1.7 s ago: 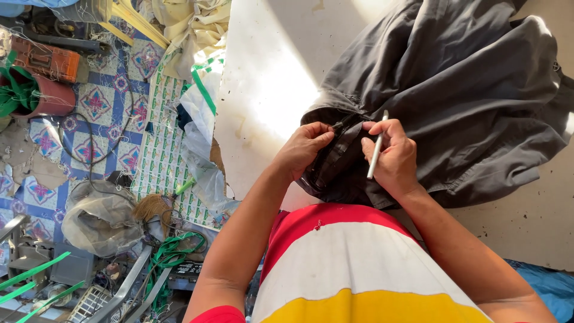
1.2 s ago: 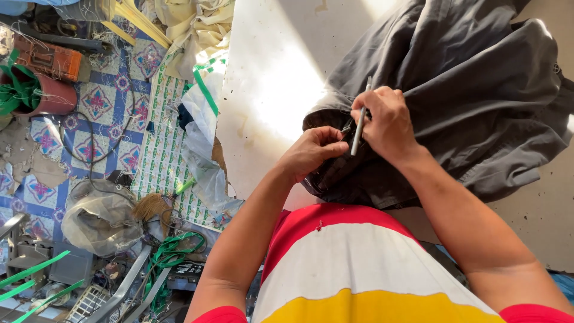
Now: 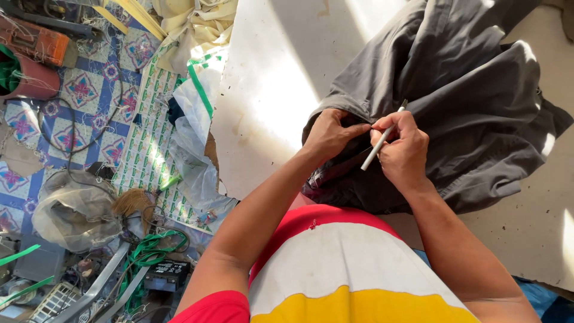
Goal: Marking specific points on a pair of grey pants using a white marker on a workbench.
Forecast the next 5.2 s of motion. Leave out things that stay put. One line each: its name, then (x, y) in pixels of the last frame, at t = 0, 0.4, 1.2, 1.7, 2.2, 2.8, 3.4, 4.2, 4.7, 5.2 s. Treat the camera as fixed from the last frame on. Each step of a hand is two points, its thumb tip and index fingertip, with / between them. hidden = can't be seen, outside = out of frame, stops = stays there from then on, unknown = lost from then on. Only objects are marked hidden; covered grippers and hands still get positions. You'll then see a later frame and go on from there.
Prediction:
grey pants: (444, 109) (440, 109) (439, 113) (455, 114) (451, 111) (416, 113) (417, 108) outside (322, 63) (305, 75)
white marker: (384, 136) (382, 140) (373, 107) (418, 119) (409, 123) (366, 142) (375, 128) (396, 158) (409, 177) (398, 124)
left hand: (369, 128)/(363, 122) (361, 129)/(359, 128) (360, 126)/(367, 129) (336, 108)/(339, 98) (359, 79)/(347, 79) (342, 140)/(333, 138) (327, 132)/(324, 126) (501, 41)/outside (300, 141)/(318, 85) (307, 165)/(311, 145)
right hand: (375, 130)/(384, 128) (372, 136)/(384, 130) (349, 104)/(366, 97) (392, 109)/(409, 104) (379, 121)/(397, 111) (343, 138)/(355, 124) (352, 123)/(365, 113) unknown

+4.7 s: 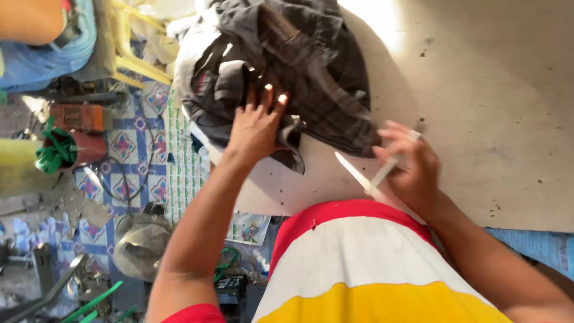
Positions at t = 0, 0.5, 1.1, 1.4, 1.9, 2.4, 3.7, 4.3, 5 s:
grey pants: (278, 76) (274, 88) (283, 96) (284, 102) (298, 108) (295, 110) (291, 92) (270, 81) (294, 88)
white marker: (393, 161) (377, 108) (400, 115) (416, 107) (383, 142) (395, 152) (384, 153) (377, 140) (376, 154)
left hand: (285, 151)/(286, 95) (300, 172)/(300, 151) (344, 139)/(338, 112) (339, 131)/(342, 120) (353, 135)/(358, 105) (358, 145)/(356, 128) (349, 145)/(344, 131) (321, 106)/(320, 99) (344, 143)/(350, 129)
right hand: (375, 148)/(391, 156) (362, 106)/(370, 101) (406, 125)/(392, 109) (407, 101)/(405, 90) (378, 140)/(377, 126) (389, 137)/(390, 131) (369, 142)/(368, 134) (368, 136)/(368, 125) (363, 144)/(363, 139)

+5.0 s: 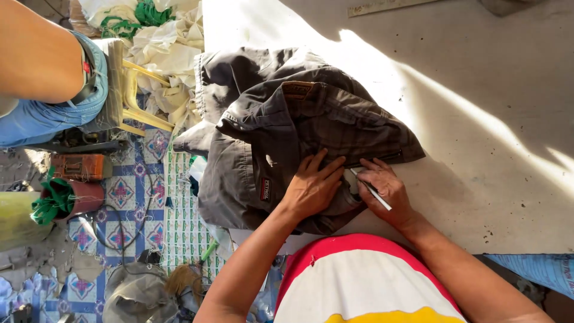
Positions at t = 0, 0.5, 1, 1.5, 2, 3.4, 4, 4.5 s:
white marker: (370, 189) (364, 188) (365, 189) (360, 178) (361, 178) (371, 186) (372, 175) (372, 178)
left hand: (340, 180)/(344, 168) (340, 181)/(346, 164) (339, 183)/(347, 166) (340, 183)/(346, 166) (339, 184)/(346, 167) (356, 182)/(358, 163) stops
right hand: (357, 180)/(357, 176) (353, 184)/(351, 176) (356, 189)/(353, 176) (359, 189)/(357, 182) (360, 189)/(357, 181) (363, 185)/(363, 177) (368, 186)/(367, 175) (369, 185)/(367, 175)

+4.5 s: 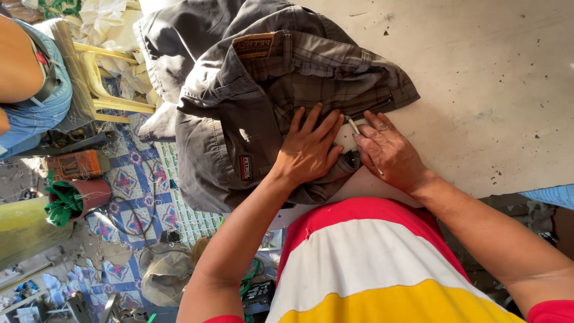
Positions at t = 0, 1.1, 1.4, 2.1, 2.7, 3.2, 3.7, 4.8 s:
grey pants: (272, 97) (248, 101) (243, 101) (255, 99) (274, 93) (246, 102) (290, 66) (339, 61)
white marker: (361, 138) hidden hidden (359, 140) (362, 136) hidden hidden (365, 113)

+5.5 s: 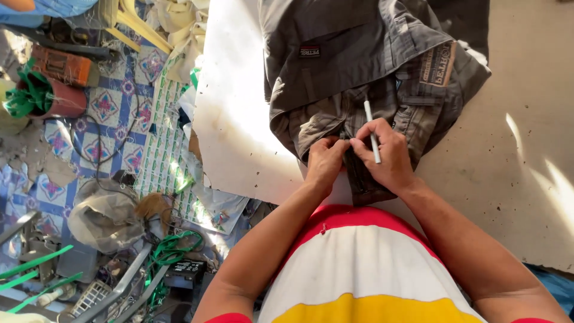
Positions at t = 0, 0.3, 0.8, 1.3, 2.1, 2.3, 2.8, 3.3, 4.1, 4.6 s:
grey pants: (372, 81) (372, 82) (371, 87) (372, 92) (363, 85) (358, 86) (358, 85) (361, 83) (360, 92) (364, 87)
white marker: (372, 131) (362, 126) (366, 128) (364, 127) (340, 146) (337, 147) (352, 141) (347, 148) (349, 162) (359, 171)
left hand: (348, 143)/(348, 144) (347, 143)/(347, 139) (349, 140)/(348, 144) (347, 150)/(339, 155) (330, 139)/(327, 126) (334, 144)/(326, 138) (321, 137)/(312, 129) (328, 151)/(313, 129) (324, 153)/(309, 137) (320, 138)/(303, 125)
right hand: (354, 137)/(361, 137) (359, 135)/(353, 131) (355, 140)/(355, 134) (354, 142)/(356, 135) (335, 150)/(336, 153) (331, 157)/(331, 155) (336, 160)/(345, 156) (334, 164)/(340, 162) (334, 183)/(341, 175) (339, 177)/(353, 187)

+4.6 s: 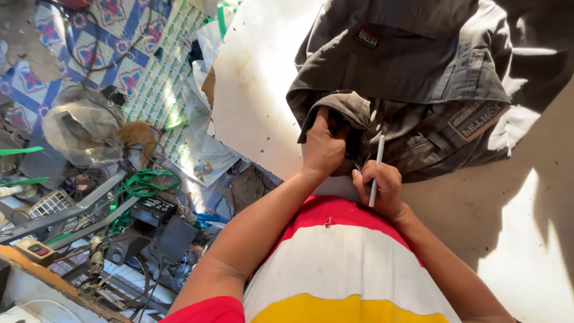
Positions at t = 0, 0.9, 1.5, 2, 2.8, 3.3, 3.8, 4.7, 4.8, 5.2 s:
grey pants: (417, 85) (431, 80) (441, 91) (421, 94) (421, 90) (422, 91) (421, 87) (420, 92) stops
white marker: (377, 170) (401, 112) (416, 131) (418, 124) (400, 115) (401, 118) (395, 157) (415, 129) (414, 127) (404, 126)
left hand: (348, 123)/(335, 104) (354, 155)/(346, 130) (380, 148)/(356, 134) (358, 150)/(354, 149) (364, 139)/(358, 149) (355, 133)/(357, 141) (356, 132)/(359, 133) (372, 144)/(368, 141) (373, 143)/(370, 140) (362, 120)/(369, 128)
right hand: (353, 170)/(365, 184) (377, 134)/(385, 121) (379, 137)/(401, 137) (378, 137)/(403, 141) (366, 127)/(379, 122) (368, 119)/(382, 122) (352, 156)/(364, 166) (371, 131)/(384, 133) (376, 128)/(388, 129) (376, 116)/(393, 122)

